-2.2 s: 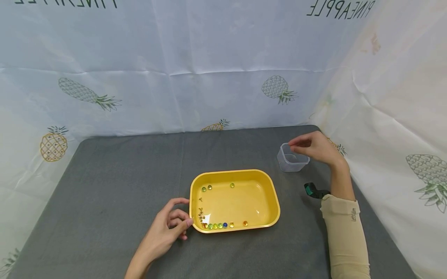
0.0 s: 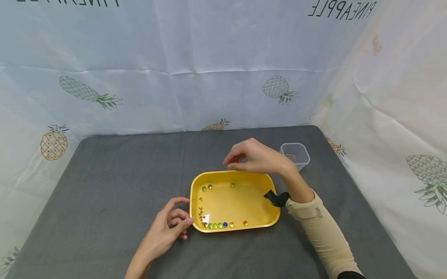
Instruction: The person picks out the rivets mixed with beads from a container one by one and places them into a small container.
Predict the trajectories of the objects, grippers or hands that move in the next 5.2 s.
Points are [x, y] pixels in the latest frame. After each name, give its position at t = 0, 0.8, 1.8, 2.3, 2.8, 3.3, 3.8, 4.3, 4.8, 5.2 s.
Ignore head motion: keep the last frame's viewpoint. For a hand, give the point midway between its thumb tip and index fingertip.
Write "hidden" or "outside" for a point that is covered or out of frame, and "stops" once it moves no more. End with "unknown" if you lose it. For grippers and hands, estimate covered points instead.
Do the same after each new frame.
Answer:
small brass rivet: [200, 208] [200, 208] [200, 208] [201, 208] [201, 208] [201, 207] [199, 206] [201, 205] [202, 201] [205, 193]
right hand: [227, 169] [204, 195] [200, 212] [200, 213] [199, 214] [199, 212] [199, 210] [201, 209] [202, 204] [204, 197]

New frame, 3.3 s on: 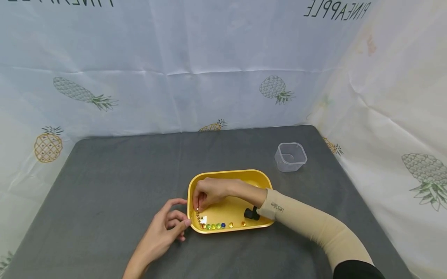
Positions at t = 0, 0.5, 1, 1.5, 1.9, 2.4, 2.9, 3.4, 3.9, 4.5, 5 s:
small brass rivet: [198, 208] [197, 207] [198, 206] [200, 202] [202, 194] [209, 185] [217, 179] [226, 171] [235, 167] [247, 160] [257, 153]
right hand: [197, 213] [197, 211] [199, 210] [199, 205] [201, 198] [208, 189] [217, 182] [227, 174] [236, 170] [249, 162] [259, 155]

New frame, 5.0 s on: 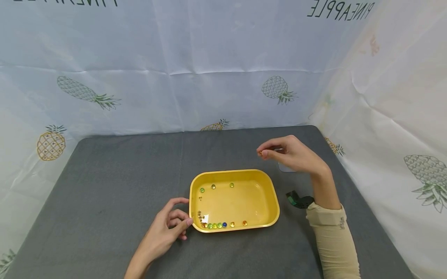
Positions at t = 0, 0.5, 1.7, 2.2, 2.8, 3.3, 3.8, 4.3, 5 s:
small brass rivet: [259, 153] [268, 150] [281, 146] [286, 146] [290, 147] [289, 149] [289, 151] [289, 152] hidden
right hand: [262, 155] [270, 152] [283, 147] [288, 146] [291, 146] [290, 148] stops

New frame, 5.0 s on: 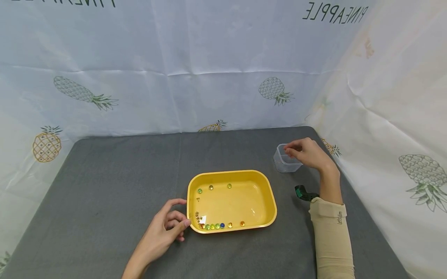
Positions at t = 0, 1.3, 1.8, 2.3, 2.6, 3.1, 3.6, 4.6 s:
right hand: [287, 151] [259, 150] [241, 157] [225, 170] [219, 176] [208, 194] [202, 204] [196, 213]

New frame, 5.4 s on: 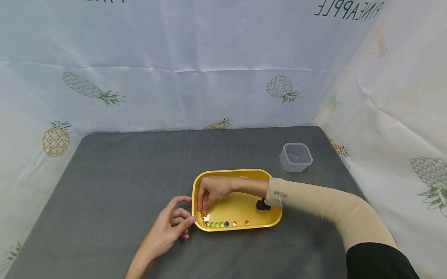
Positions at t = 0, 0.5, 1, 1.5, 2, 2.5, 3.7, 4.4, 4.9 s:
small brass rivet: [202, 212] [202, 212] [202, 212] [202, 209] [204, 203] [208, 196] [231, 170] [258, 157] [274, 152]
right hand: [201, 215] [201, 215] [201, 214] [202, 213] [204, 205] [207, 199] [232, 172] [261, 159] [279, 153]

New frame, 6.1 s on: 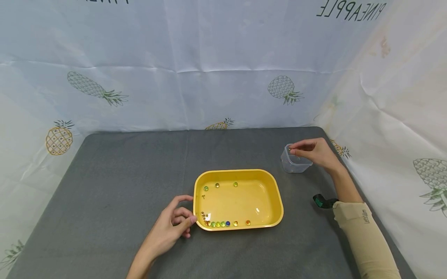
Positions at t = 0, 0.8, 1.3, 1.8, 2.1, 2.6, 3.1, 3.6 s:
small clear plastic container: [296, 159] [296, 159] [289, 160] [281, 160] [279, 161] stops
right hand: [293, 151] [291, 153] [284, 155] [275, 156] [272, 157] [274, 156] [269, 156] [260, 159]

